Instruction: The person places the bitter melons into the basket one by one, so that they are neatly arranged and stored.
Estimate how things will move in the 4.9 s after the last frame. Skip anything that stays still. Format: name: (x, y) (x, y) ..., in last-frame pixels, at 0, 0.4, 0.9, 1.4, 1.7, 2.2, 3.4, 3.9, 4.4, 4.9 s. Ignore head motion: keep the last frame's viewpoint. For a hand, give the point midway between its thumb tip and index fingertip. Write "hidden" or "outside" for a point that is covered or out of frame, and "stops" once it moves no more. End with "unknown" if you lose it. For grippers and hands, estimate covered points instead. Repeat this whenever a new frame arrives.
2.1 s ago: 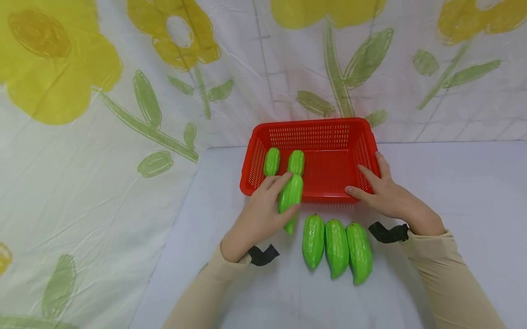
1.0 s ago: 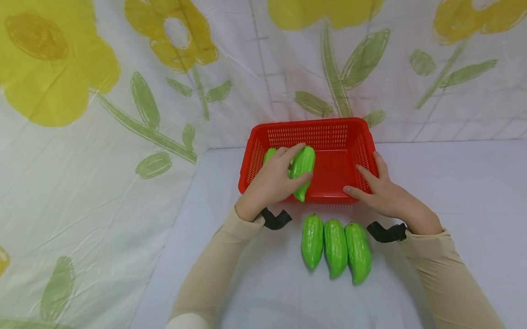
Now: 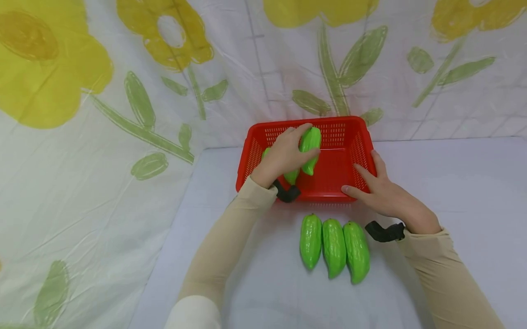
green bitter melon: (310, 150) (310, 146) (317, 143) (315, 155) (311, 161) (302, 164) (300, 164) stops
left hand: (313, 137) (313, 134) (320, 131) (319, 147) (315, 153) (306, 154) (305, 158) (307, 155) (309, 150) (308, 146)

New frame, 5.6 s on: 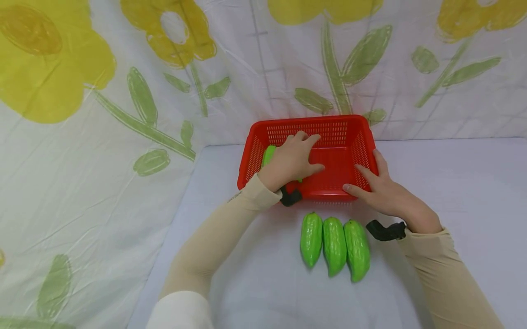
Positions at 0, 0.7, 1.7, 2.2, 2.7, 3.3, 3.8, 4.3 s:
left hand: (319, 153) (322, 177) (313, 218) (314, 219) (316, 221) (318, 224) stops

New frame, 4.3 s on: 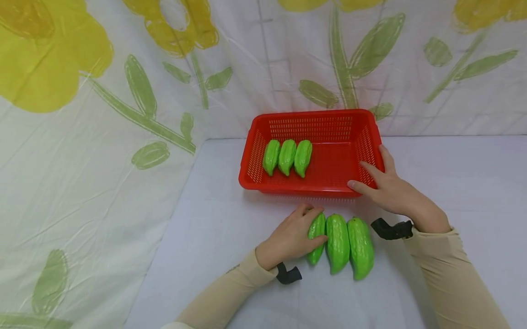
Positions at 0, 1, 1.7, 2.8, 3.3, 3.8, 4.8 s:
green bitter melon: (316, 238) (316, 237) (311, 215) (312, 169) (318, 154) (321, 144) (323, 147)
left hand: (322, 224) (324, 223) (319, 198) (318, 152) (323, 139) (327, 130) (331, 135)

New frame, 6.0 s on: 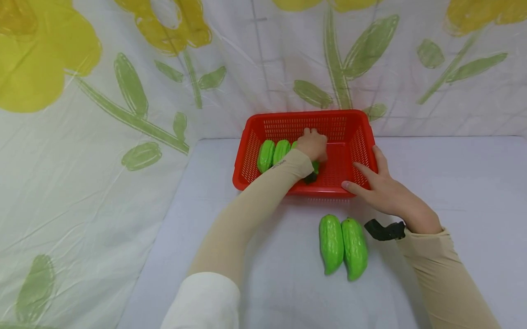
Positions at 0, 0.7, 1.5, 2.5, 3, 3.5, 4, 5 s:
left hand: (321, 150) (323, 146) (327, 133) (330, 148) (326, 185) (332, 205) (340, 220) (340, 226)

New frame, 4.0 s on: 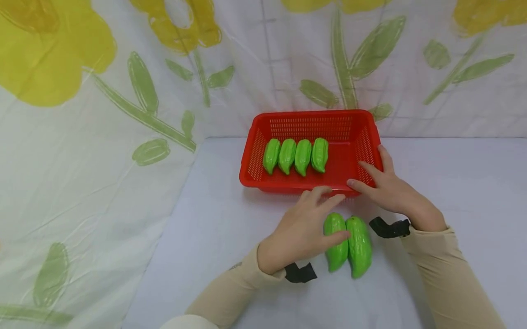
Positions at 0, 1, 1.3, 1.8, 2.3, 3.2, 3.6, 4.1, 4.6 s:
green bitter melon: (335, 242) (335, 242) (335, 242) (338, 243) (339, 244) (339, 243) (338, 237) (338, 223) (336, 198)
left hand: (344, 216) (344, 224) (345, 225) (345, 226) (345, 229) (345, 229) (345, 225) (346, 209) (344, 182)

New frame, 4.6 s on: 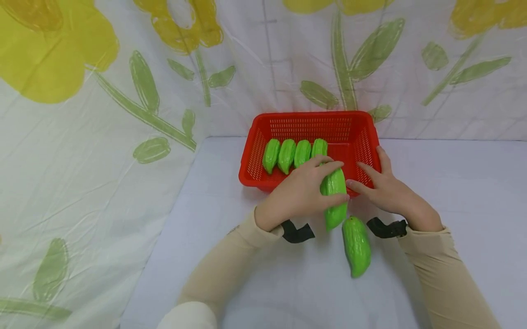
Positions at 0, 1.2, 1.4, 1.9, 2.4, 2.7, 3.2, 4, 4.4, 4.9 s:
green bitter melon: (334, 197) (339, 153) (339, 148) (341, 144) (340, 148) (338, 152) (336, 156) stops
left hand: (342, 182) (345, 136) (345, 133) (348, 130) (347, 135) (346, 140) (344, 147) (342, 150) (342, 150) (346, 146)

